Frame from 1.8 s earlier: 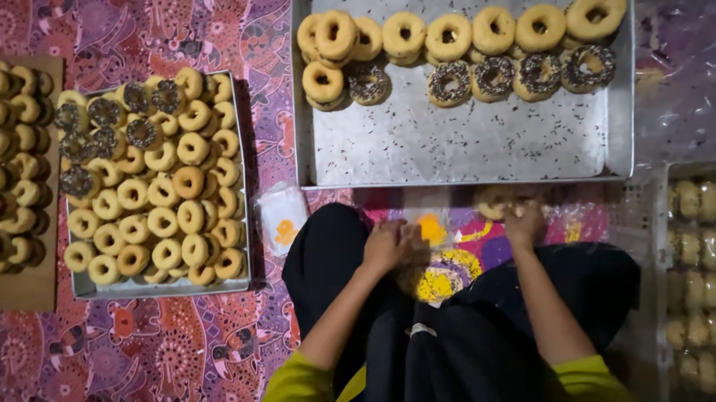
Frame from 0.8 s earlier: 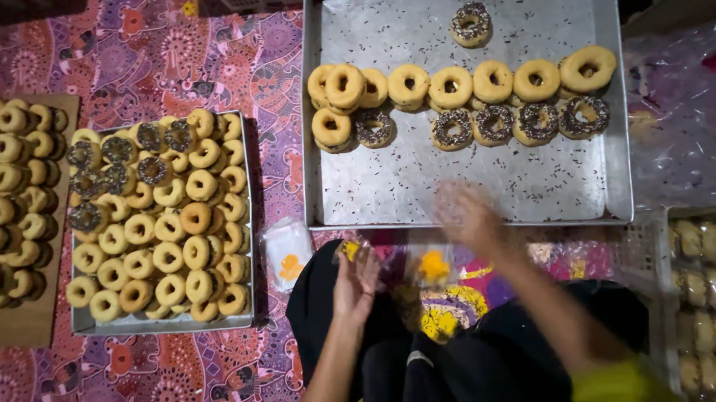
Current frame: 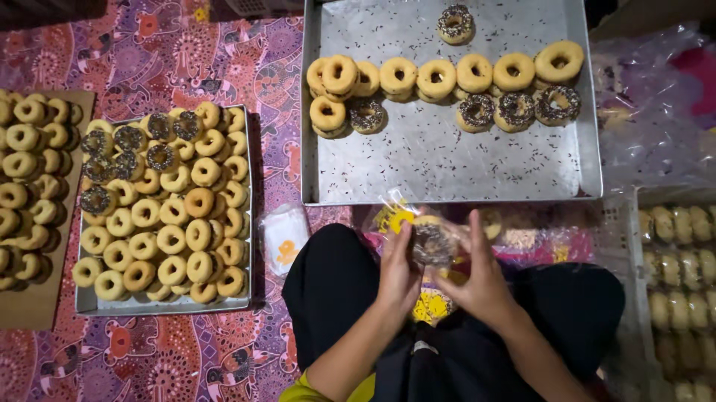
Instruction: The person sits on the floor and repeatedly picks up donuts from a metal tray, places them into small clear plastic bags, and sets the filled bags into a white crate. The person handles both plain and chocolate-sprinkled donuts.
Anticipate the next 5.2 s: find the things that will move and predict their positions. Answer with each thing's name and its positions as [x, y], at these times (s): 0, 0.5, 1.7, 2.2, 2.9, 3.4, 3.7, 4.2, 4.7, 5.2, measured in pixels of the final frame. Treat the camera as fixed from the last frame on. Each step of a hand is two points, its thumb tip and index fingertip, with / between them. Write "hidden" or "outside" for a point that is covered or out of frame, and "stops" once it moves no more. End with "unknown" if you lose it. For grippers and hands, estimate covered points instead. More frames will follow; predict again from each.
chocolate-sprinkled donut: [432, 242] [434, 238] [402, 285] [352, 291] [490, 225] stops
chocolate-sprinkled donut: [475, 112] [475, 112] [475, 112] [475, 112] [475, 112] [475, 112] [475, 112] [459, 120] [432, 242] [444, 266]
clear plastic bag with yellow logo: [407, 227] [437, 237] [401, 292] [351, 291] hidden hidden hidden hidden hidden hidden
clear plastic bag with yellow logo: hidden hidden hidden [419, 247] [422, 241] [410, 246] [356, 247] [380, 221] [413, 229] [443, 270]
left hand: [400, 227]/[408, 219] [438, 250]/[420, 223] [374, 266]/[382, 261] [341, 308]/[340, 302] [417, 254]/[405, 220] [399, 236]/[393, 227] [345, 235]/[362, 230] [362, 207]/[382, 200] [416, 234]/[417, 222] [430, 260]/[414, 234]
right hand: [435, 270]/[479, 214] [458, 261]/[461, 238] [418, 259]/[407, 258] [371, 288]/[375, 285] [422, 235]/[422, 232] [413, 250]/[410, 232] [450, 168]/[466, 132] [450, 148]/[485, 84] [429, 260]/[473, 212] [464, 269]/[461, 252]

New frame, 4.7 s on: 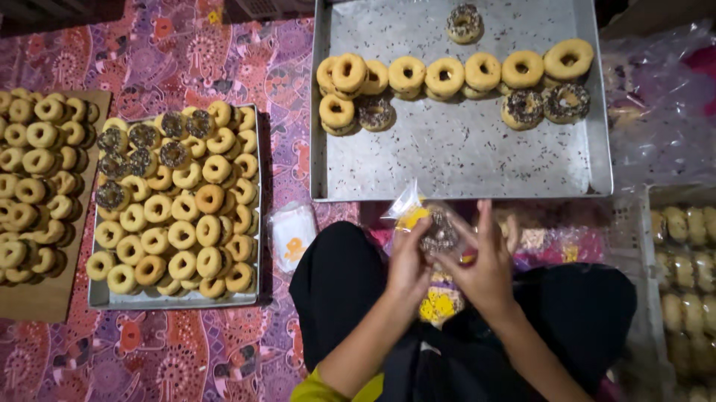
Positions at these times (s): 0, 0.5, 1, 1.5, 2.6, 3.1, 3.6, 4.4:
chocolate-sprinkled donut: [437, 234] [448, 257] [458, 307] [445, 307] [490, 234] [510, 265] [668, 212] [665, 214]
clear plastic bag with yellow logo: [418, 220] [447, 261] [461, 312] [448, 311] [492, 233] hidden hidden hidden
left hand: [422, 225]/[423, 215] [435, 252]/[419, 226] [455, 298]/[461, 294] [416, 263]/[445, 256] [469, 239]/[466, 231] [501, 249]/[506, 254] [419, 241]/[431, 243] [486, 228]/[491, 233]
right hand: [434, 250]/[478, 201] [469, 260]/[466, 243] [498, 276]/[497, 268] [445, 295]/[440, 283] [498, 235]/[501, 224] [540, 283]/[543, 247] [683, 213]/[690, 222] [530, 254]/[536, 223]

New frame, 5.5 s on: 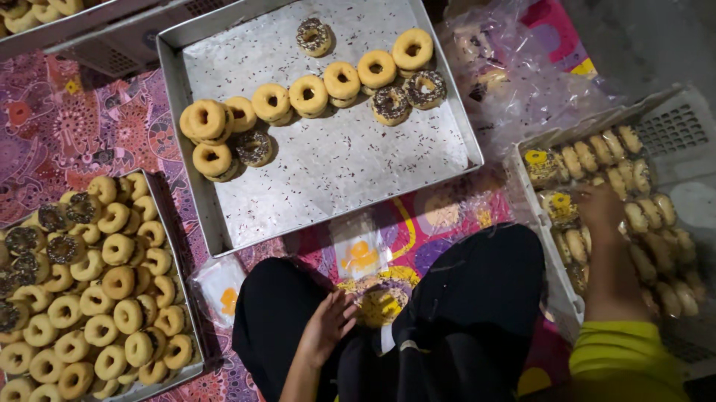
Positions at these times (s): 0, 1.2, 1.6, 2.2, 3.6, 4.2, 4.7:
chocolate-sprinkled donut: [390, 105] [390, 105] [390, 105] [371, 240] [362, 314] [319, 309] [293, 312]
clear plastic bag with yellow logo: [358, 248] [353, 256] [302, 271] [312, 237] [361, 316] [321, 311] [296, 311]
left hand: [328, 297]/[343, 292] [341, 258]/[320, 240] [281, 268]/[296, 259] [291, 234]/[309, 221] [347, 327]/[358, 319] [269, 312]/[274, 306] [275, 333]/[272, 328]
right hand: [576, 192]/[575, 182] [341, 252]/[346, 247] [359, 186]/[367, 159] [355, 261]/[371, 192] [413, 237]/[403, 204] [316, 283]/[312, 283] [310, 303]/[312, 297]

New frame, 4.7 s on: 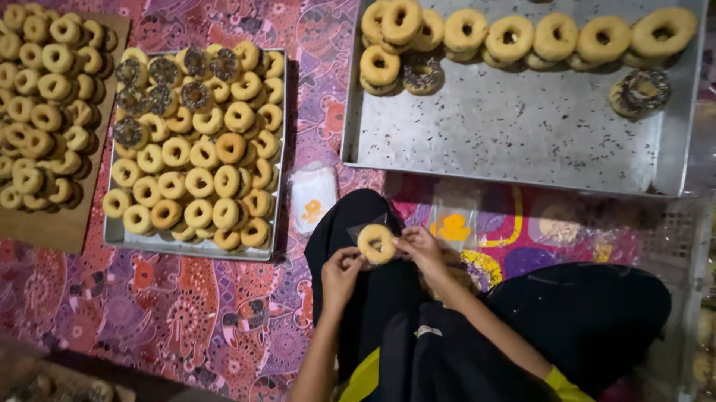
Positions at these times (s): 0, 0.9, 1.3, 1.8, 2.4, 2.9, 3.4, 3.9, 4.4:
chocolate-sprinkled donut: [377, 243] [514, 203] stops
chocolate-sprinkled donut: [640, 93] [640, 93] [640, 93] [628, 102] [481, 214] [486, 246] [471, 309] [429, 295] [404, 250]
clear plastic bag with yellow logo: [453, 221] [451, 225] [436, 219] [437, 193] [471, 202] [486, 246] [475, 316] [430, 298] [405, 250]
left hand: [365, 256]/[361, 250] [436, 216]/[434, 199] [413, 199]/[427, 199] [429, 180]/[446, 181] [475, 201]/[475, 193] [472, 229]/[473, 217] [472, 310]/[481, 304] [405, 254]/[413, 252] [390, 267]/[390, 259]
right hand: [398, 243]/[400, 238] [436, 200]/[446, 167] [468, 261]/[451, 240] [595, 129]/[687, 67] [492, 229]/[558, 186] [503, 233]/[499, 221] [588, 256]/[596, 217] [443, 251]/[430, 249] [414, 256]/[416, 246]

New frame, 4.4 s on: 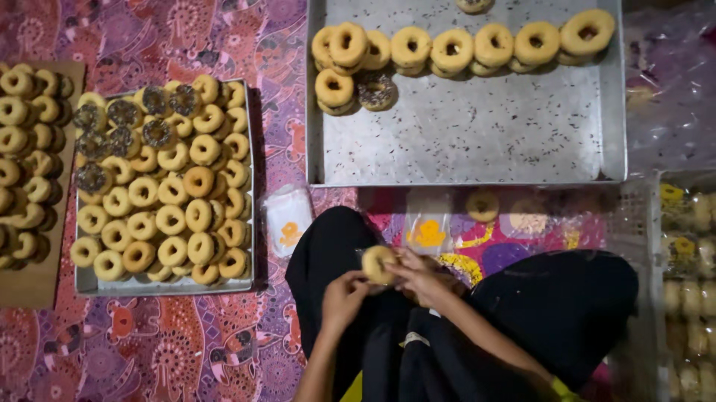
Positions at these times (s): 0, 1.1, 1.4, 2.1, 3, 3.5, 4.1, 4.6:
chocolate-sprinkled donut: [482, 205] [516, 286] hidden hidden hidden hidden hidden hidden
chocolate-sprinkled donut: [379, 265] [538, 280] outside [664, 290] stops
chocolate-sprinkled donut: [376, 92] [376, 92] [376, 92] [376, 92] [376, 92] [427, 208] [439, 212] [442, 240]
clear plastic bag with yellow logo: [427, 226] [427, 226] [427, 226] [419, 232] [324, 239] [371, 199] [410, 206] [439, 241]
left hand: [367, 284]/[367, 276] [520, 291]/[504, 244] [486, 271]/[482, 244] [414, 244]/[402, 212] [304, 217]/[319, 209] [347, 183]/[367, 171] [417, 211]/[417, 202] [429, 232]/[413, 209]
right hand: [390, 269]/[392, 260] [560, 294]/[553, 262] [661, 310]/[691, 299] [427, 220]/[423, 213] [361, 134]/[377, 86] [425, 220]/[466, 155] [444, 239]/[503, 197] [458, 231]/[454, 218]

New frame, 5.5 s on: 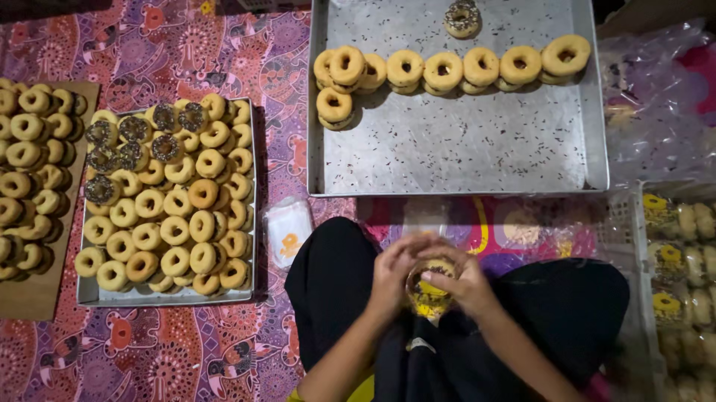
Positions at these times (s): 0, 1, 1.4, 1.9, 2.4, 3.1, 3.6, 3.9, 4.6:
chocolate-sprinkled donut: [432, 281] [465, 235] [482, 221] stops
donut with sprinkles on one side: [346, 65] [346, 65] [346, 65] [346, 65] [335, 53] [466, 283] [475, 307] [479, 315] [471, 301]
clear plastic bag with yellow logo: [432, 285] [459, 238] hidden hidden hidden hidden hidden hidden hidden
clear plastic bag with yellow logo: hidden [419, 255] [432, 253] [413, 224] [381, 221] [417, 223] [447, 302] [457, 309] [465, 317]
left hand: [411, 246]/[429, 241] [402, 271]/[398, 250] [419, 257]/[414, 230] [411, 213]/[422, 217] [374, 188]/[386, 183] [408, 211]/[432, 213] [460, 303]/[451, 274] [458, 304]/[457, 283] [473, 317]/[479, 295]
right hand: [424, 278]/[421, 264] [468, 233]/[477, 230] [418, 232]/[418, 215] [403, 261]/[406, 230] [329, 79]/[337, 14] [491, 280]/[459, 270] [506, 321]/[477, 308] [504, 331]/[491, 315] [483, 353]/[506, 345]

